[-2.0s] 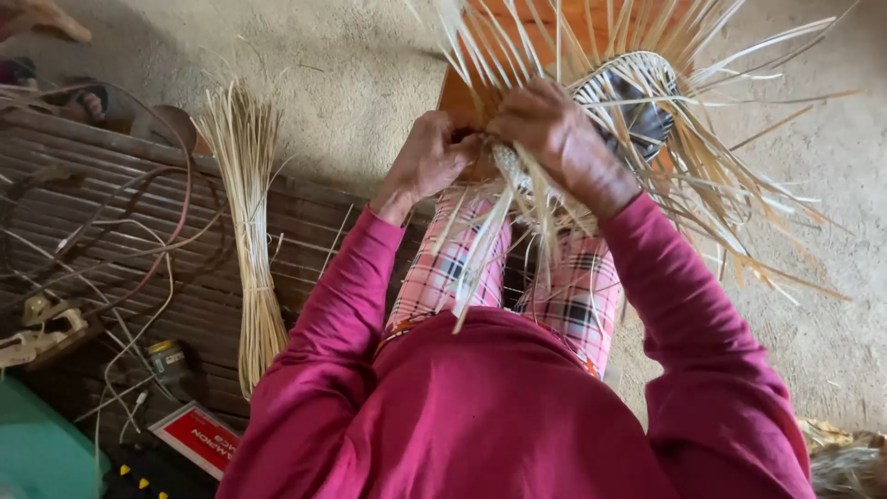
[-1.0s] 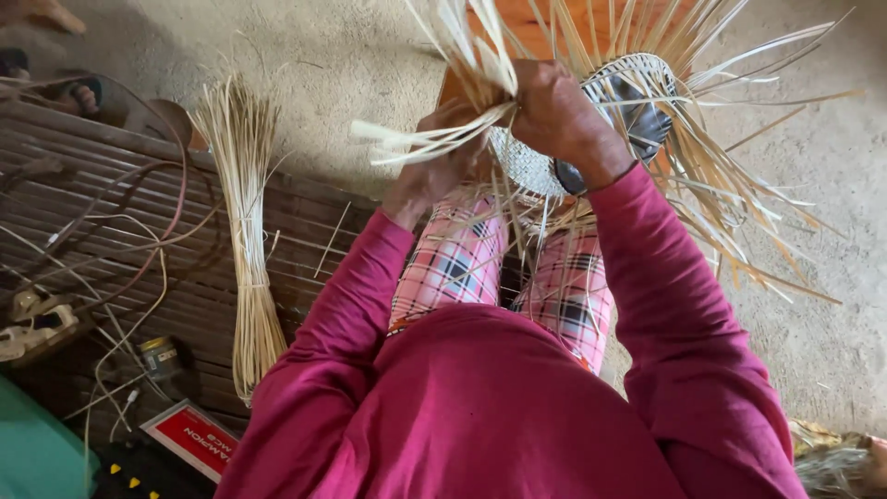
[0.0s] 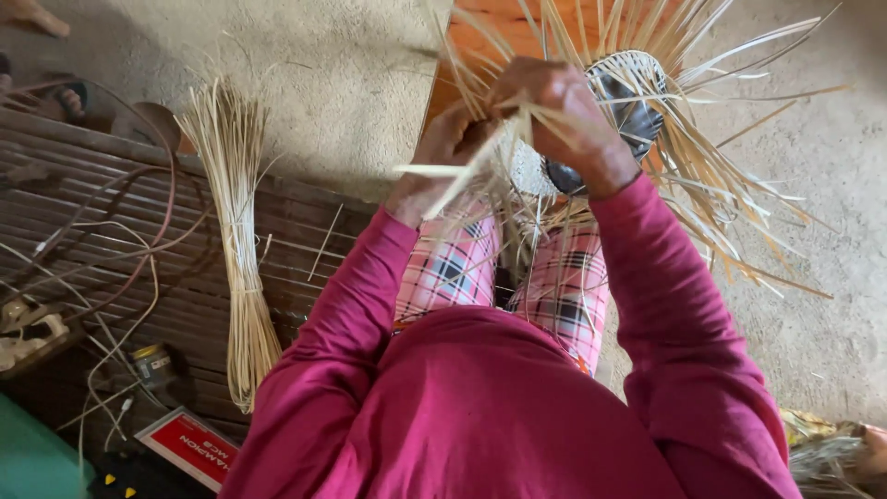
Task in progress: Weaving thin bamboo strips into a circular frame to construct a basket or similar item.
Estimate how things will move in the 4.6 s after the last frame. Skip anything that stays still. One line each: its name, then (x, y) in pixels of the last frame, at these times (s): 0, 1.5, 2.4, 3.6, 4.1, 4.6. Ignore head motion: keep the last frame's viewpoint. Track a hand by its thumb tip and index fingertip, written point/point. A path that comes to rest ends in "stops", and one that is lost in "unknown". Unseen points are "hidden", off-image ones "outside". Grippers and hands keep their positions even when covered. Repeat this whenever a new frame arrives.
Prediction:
left hand: (495, 129)/(501, 123) (503, 111)/(499, 131) (518, 107)/(518, 99) (528, 106)/(526, 95) (530, 101)/(524, 102) (536, 98)/(527, 100)
right hand: (494, 100)/(495, 109) (515, 112)/(517, 109) (528, 62)/(534, 58) (528, 76)/(534, 86) (544, 78)/(543, 92) (553, 82)/(552, 96)

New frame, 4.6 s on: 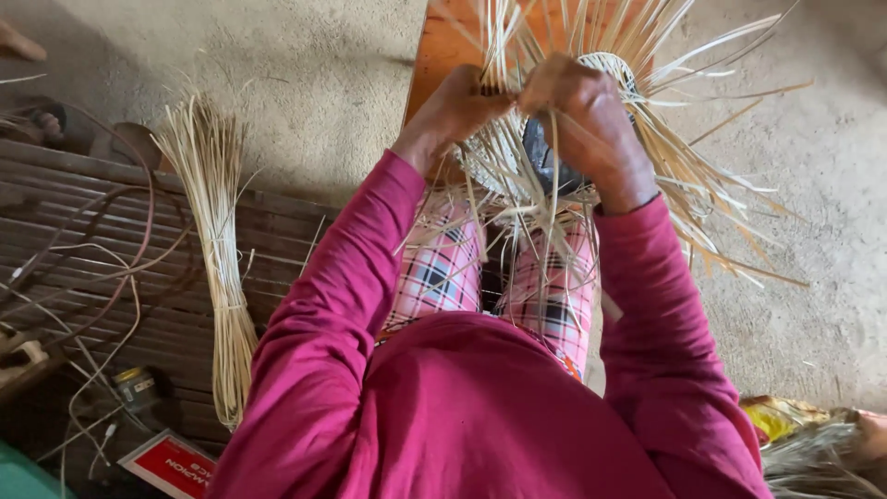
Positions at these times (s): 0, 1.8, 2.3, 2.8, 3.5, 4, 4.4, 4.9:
thin bamboo weaving strip: hidden hidden hidden hidden (554, 256) (709, 273) (735, 280) (866, 296)
left hand: (513, 107)/(504, 109) (521, 94)/(500, 102) (514, 94)/(513, 84) (510, 96)/(492, 93) (499, 102)/(493, 107) (509, 103)/(494, 105) (511, 99)/(500, 101) (516, 98)/(478, 110)
right hand: (525, 92)/(525, 104) (508, 120)/(530, 152) (518, 116)/(529, 130) (519, 152)/(517, 143) (562, 271)/(558, 266) (559, 310)/(555, 311) (564, 328)/(557, 331) (764, 277)/(740, 283)

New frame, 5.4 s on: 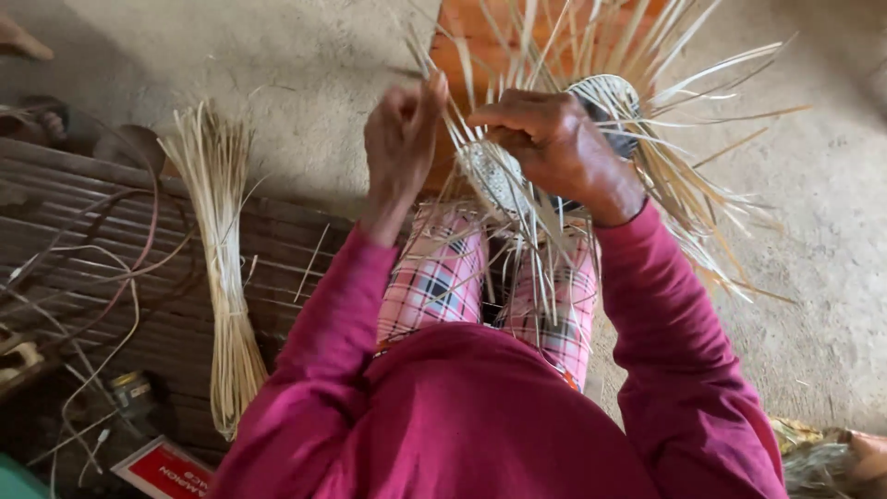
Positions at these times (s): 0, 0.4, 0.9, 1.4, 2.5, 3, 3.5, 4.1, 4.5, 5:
thin bamboo weaving strip: (464, 122) (471, 144) (467, 138) (476, 135) (490, 125) hidden hidden hidden hidden hidden
left hand: (446, 92)/(425, 122) (420, 174)/(407, 186) (457, 149)/(462, 110) (456, 158)/(451, 168) (462, 157)/(458, 160) (462, 156)/(459, 163) (457, 153)/(449, 165) (455, 159)/(456, 156) (464, 145)/(467, 152) (456, 154)/(450, 165)
right hand: (496, 129)/(476, 122) (530, 111)/(534, 130) (490, 123)/(493, 127) (499, 117)/(500, 118) (510, 129)/(543, 70) (474, 135)/(467, 137) (465, 128)/(484, 125) (465, 135)/(481, 123) (465, 130)/(481, 125) (474, 132)/(469, 140)

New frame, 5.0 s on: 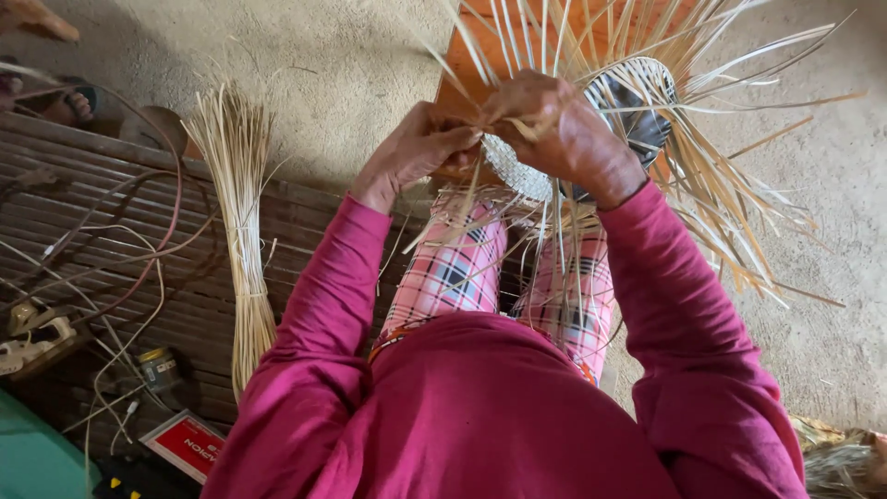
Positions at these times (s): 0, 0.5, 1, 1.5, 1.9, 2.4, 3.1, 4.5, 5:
left hand: (476, 140)/(469, 152) (482, 137)/(488, 126) (484, 130)/(496, 125) (481, 130)/(485, 128) (480, 133)/(483, 146) (492, 127)/(501, 128) (495, 123)/(508, 100) (506, 109)/(497, 131) (511, 114)/(505, 126)
right hand: (496, 118)/(490, 127) (504, 92)/(498, 105) (491, 109)/(501, 121) (479, 119)/(489, 106) (490, 132)/(490, 141) (494, 109)/(511, 103) (499, 106)/(524, 99) (521, 108)/(523, 117) (522, 102)/(526, 107)

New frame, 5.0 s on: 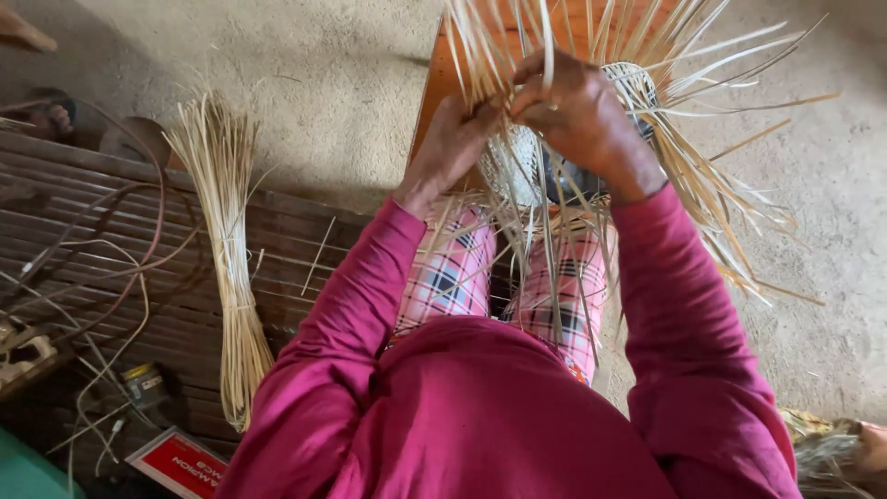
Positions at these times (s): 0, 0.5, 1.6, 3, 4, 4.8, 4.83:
thin bamboo weaving strip: hidden hidden hidden (350, 255) (349, 273) (280, 389) (279, 389)
left hand: (501, 119)/(495, 131) (505, 116)/(506, 104) (499, 111)/(480, 123) (416, 227)/(468, 243) (360, 317)/(358, 319) (369, 291)/(358, 290) (365, 291)/(357, 291)
right hand: (513, 107)/(517, 112) (508, 75)/(514, 68) (531, 234)/(527, 219) (460, 306)/(449, 303) (460, 298)/(454, 295) stops

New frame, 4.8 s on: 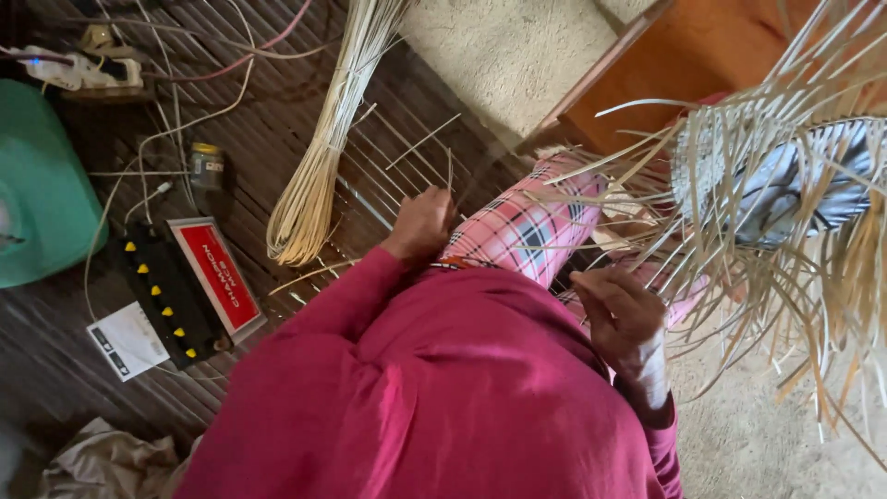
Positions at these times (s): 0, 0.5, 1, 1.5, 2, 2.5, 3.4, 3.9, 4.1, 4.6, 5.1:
partly woven bamboo basket on dark mold: (776, 176) (776, 176) (776, 176) (776, 176) (776, 176) (776, 176) (788, 188) (786, 188) (785, 186) (788, 185) (801, 192)
thin bamboo weaving strip: (346, 262) (542, 280) (668, 260) (638, 186) (628, 232) (644, 143) (728, 122) (724, 127) (730, 125) (742, 125) (722, 125)
left hand: (456, 217)/(447, 213) (524, 288)/(520, 285) (536, 252)/(532, 253) (499, 198)/(503, 207) (579, 229)/(576, 234) (526, 157)/(522, 166) (674, 116)/(651, 106) (671, 130)/(659, 127) (664, 126)/(661, 126) (677, 126)/(675, 130) (682, 124)/(681, 129)
right hand: (576, 283)/(573, 277) (563, 293)/(553, 269) (837, 286)/(796, 301) outside (712, 239)/(690, 237) (756, 139)/(763, 150) (769, 124)/(769, 139) (775, 128)/(770, 138) (803, 127)/(792, 143) (865, 150)/(886, 141) (729, 146)/(759, 180)

